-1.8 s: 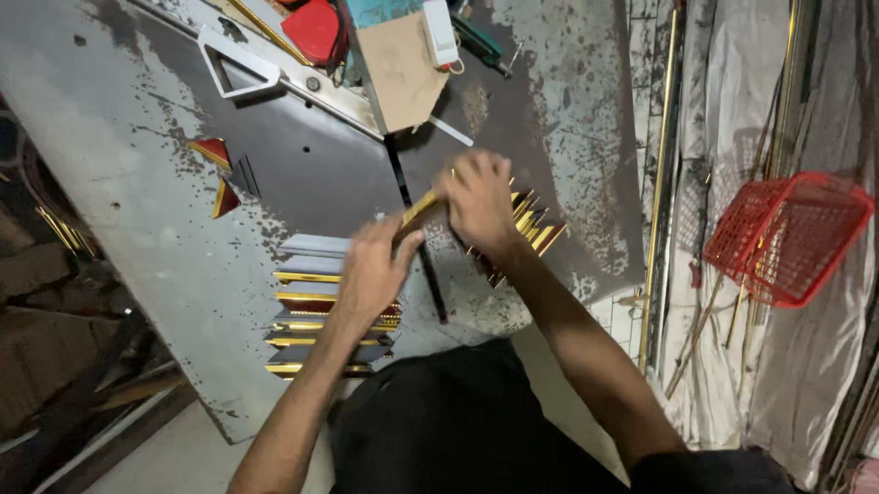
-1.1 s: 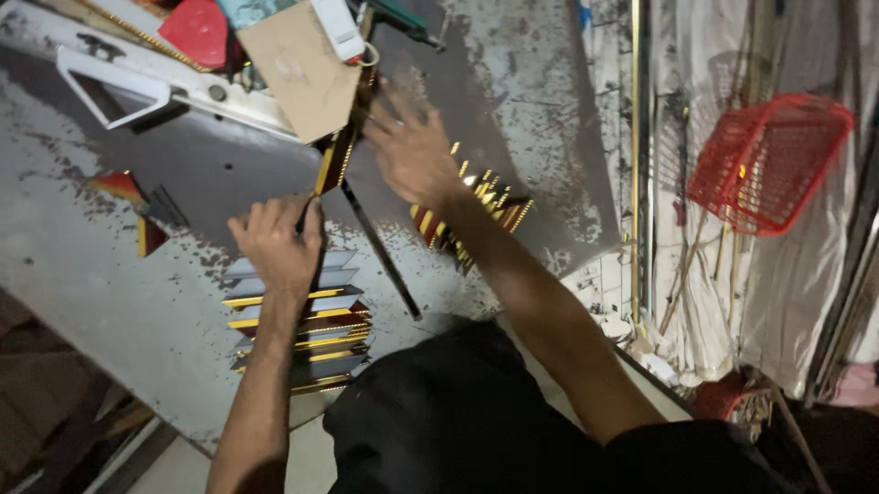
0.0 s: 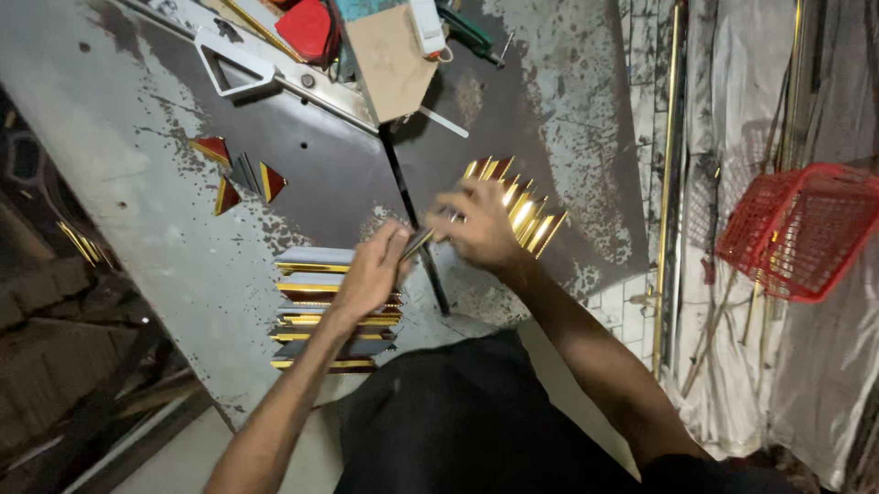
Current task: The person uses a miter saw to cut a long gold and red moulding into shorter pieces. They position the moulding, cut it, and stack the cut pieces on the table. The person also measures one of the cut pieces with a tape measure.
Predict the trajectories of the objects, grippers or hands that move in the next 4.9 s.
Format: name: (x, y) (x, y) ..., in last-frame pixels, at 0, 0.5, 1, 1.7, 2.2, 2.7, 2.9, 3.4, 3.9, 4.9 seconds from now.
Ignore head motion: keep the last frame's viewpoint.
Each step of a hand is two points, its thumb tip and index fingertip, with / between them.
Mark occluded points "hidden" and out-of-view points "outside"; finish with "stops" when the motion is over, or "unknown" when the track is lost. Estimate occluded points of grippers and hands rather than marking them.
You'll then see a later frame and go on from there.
gold and red moulding strip: (423, 236) (403, 159) (398, 160) (449, 179) (478, 175) hidden hidden hidden hidden hidden
gold and red moulding strip: (324, 255) (324, 255) (324, 255) (334, 255) (410, 225) (414, 165) (422, 151) (404, 144) (461, 180) hidden
gold and red moulding strip: hidden hidden hidden hidden (348, 272) (348, 272) (348, 272) (348, 272) (338, 246) (397, 153)
left hand: (396, 227)/(402, 228) (368, 217)/(363, 204) (364, 208)/(359, 205) (327, 243)/(326, 228) (407, 227)/(409, 223) (367, 227)/(355, 210) (364, 210)/(356, 199) (348, 197)/(344, 192) (314, 241)/(320, 227) (365, 205)/(357, 193)
right hand: (431, 226)/(424, 204) (411, 168)/(408, 133) (433, 163)/(422, 139) (476, 184)/(458, 157) (427, 195)/(425, 199) (396, 175)/(407, 142) (413, 158)/(413, 129) (425, 149)/(408, 118) (466, 183)/(458, 152) (417, 158)/(405, 114)

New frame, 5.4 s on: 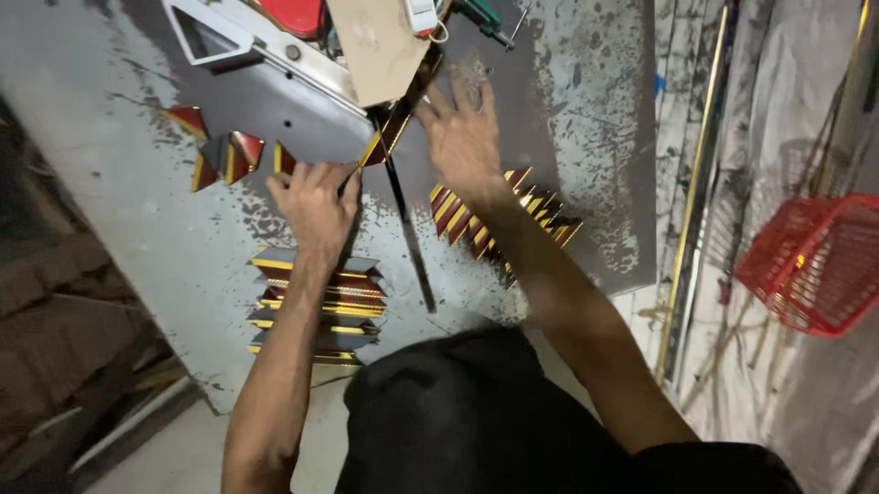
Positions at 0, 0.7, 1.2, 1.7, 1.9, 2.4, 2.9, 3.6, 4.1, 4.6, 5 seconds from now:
gold and red moulding strip: (394, 123) (471, 155) hidden hidden hidden hidden hidden hidden hidden hidden hidden
gold and red moulding strip: (291, 258) (353, 225) (414, 163) (403, 137) (407, 132) (392, 124) (461, 146) stops
gold and red moulding strip: hidden hidden (298, 257) (298, 257) (298, 257) (298, 257) (336, 254) (337, 262) (323, 263) (313, 253) (399, 227)
left hand: (353, 172)/(348, 165) (351, 233)/(342, 226) (388, 206)/(377, 202) (365, 201)/(353, 182) (366, 187)/(360, 177) (342, 172)/(336, 166) (339, 249)/(332, 233) (342, 262)/(344, 251) (347, 271)/(355, 244) (354, 271)/(359, 246) (399, 245)/(392, 220)
right hand: (436, 128)/(419, 96) (462, 211)/(456, 175) (435, 102)/(445, 84) (410, 157)/(417, 117) (420, 147)/(417, 99) (442, 130)/(414, 89) (478, 165)/(471, 127) (477, 213)/(471, 180) (466, 225)/(462, 197) (449, 233)/(444, 206) (426, 210)/(418, 200)

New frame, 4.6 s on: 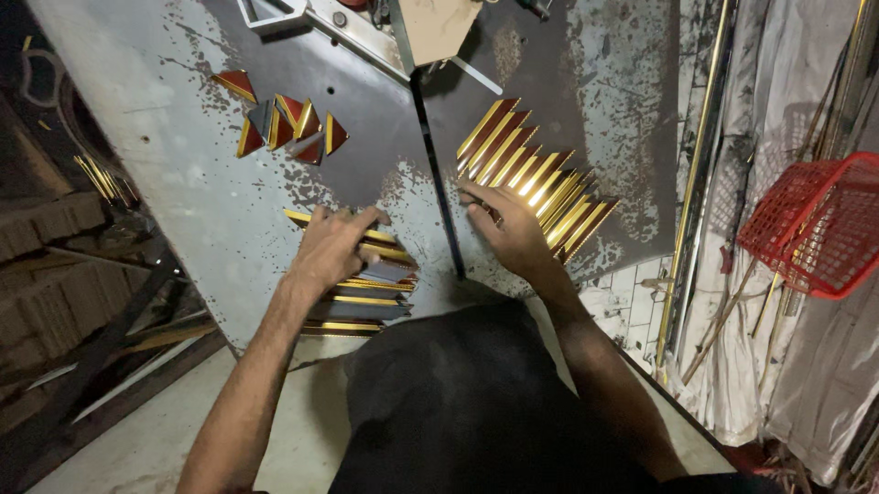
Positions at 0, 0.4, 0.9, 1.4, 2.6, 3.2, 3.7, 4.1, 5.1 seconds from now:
gold and red moulding strip: (343, 228) (430, 200) (432, 130) (428, 118) (495, 126) hidden hidden hidden hidden
gold and red moulding strip: (368, 250) (368, 250) (368, 250) (368, 250) (446, 155) (450, 105) (419, 96) (455, 124) (478, 109)
left hand: (376, 250)/(382, 225) (424, 220)/(418, 196) (387, 196)/(377, 184) (394, 168)/(387, 156) (415, 196)/(410, 183) (388, 167)/(383, 150) (377, 159)/(375, 153) (335, 165)/(293, 125) (3, 22)/outside
right hand: (472, 209)/(465, 184) (451, 187)/(441, 178) (430, 128)/(443, 90) (460, 128)/(451, 92) (462, 166)/(454, 145) (447, 118)/(445, 84) (466, 110)/(437, 74) (502, 130)/(480, 79) (592, 191)/(603, 160)

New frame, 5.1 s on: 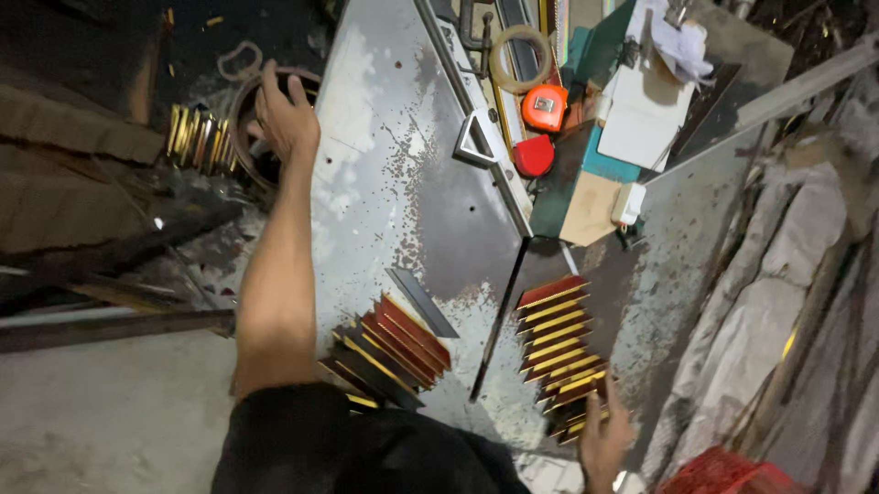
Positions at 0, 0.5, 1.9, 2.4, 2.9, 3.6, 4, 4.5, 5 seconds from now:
bunch of gold and red moulding pieces: (563, 354) (563, 354) (563, 354) (563, 354) (563, 354) (595, 381) (596, 387) (603, 391) (585, 376)
left hand: (299, 63)/(271, 42) (408, 374)/(416, 353) unknown
right hand: (592, 395)/(608, 374) (577, 416)/(585, 401) unknown

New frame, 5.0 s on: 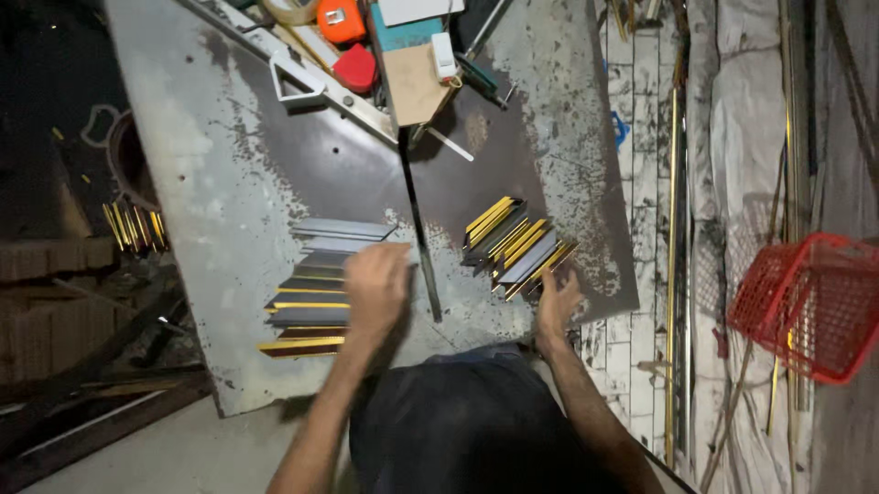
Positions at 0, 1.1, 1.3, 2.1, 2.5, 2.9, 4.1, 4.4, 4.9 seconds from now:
gold and red moulding strip: (343, 226) (345, 219) (345, 222) (439, 282) (424, 202) (426, 186) (477, 254) (471, 274) (462, 306)
gold and red moulding strip: hidden hidden hidden (382, 253) (382, 253) (382, 253) (391, 274) (448, 284) (433, 238)
left hand: (406, 255)/(403, 242) (325, 219)/(321, 199) (327, 226)/(321, 207) (410, 278)/(415, 304) (394, 234)/(385, 233) (393, 219)/(389, 212) (375, 287)/(368, 270) (428, 309)/(423, 289) (396, 279)/(391, 265)
right hand: (544, 263)/(575, 265) (558, 259)/(568, 253) (563, 264)/(574, 258) (464, 256)/(461, 241) (433, 188)/(440, 166) (446, 193)/(449, 165) (477, 275)/(476, 239) (463, 269)/(457, 256) (445, 243)/(454, 219)

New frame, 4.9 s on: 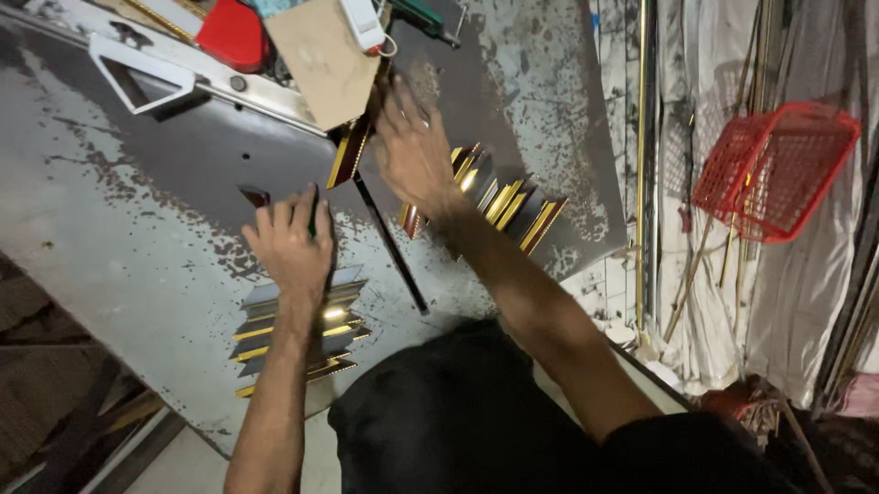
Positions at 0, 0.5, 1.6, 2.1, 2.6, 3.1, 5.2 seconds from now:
gold and red moulding strip: (352, 144) (350, 83) (425, 202) (425, 202) (425, 202) hidden hidden
gold and red moulding strip: (334, 276) (334, 276) (373, 162) (367, 143) (355, 98) (408, 133) (401, 127)
red and gold triangular offcut: hidden hidden hidden hidden (341, 125) (241, 190) hidden
left hand: (324, 203)/(313, 186) (318, 145)/(310, 143) (363, 213)/(349, 188) (344, 193)/(336, 181) (327, 145)/(321, 142) (298, 257)/(296, 231) (300, 260)/(282, 230)
right hand: (372, 146)/(376, 112) (390, 97)/(371, 62) (394, 133)/(399, 106) (391, 137)/(393, 109) (391, 87)/(375, 48) (430, 145)/(409, 104) (433, 125)/(423, 93)

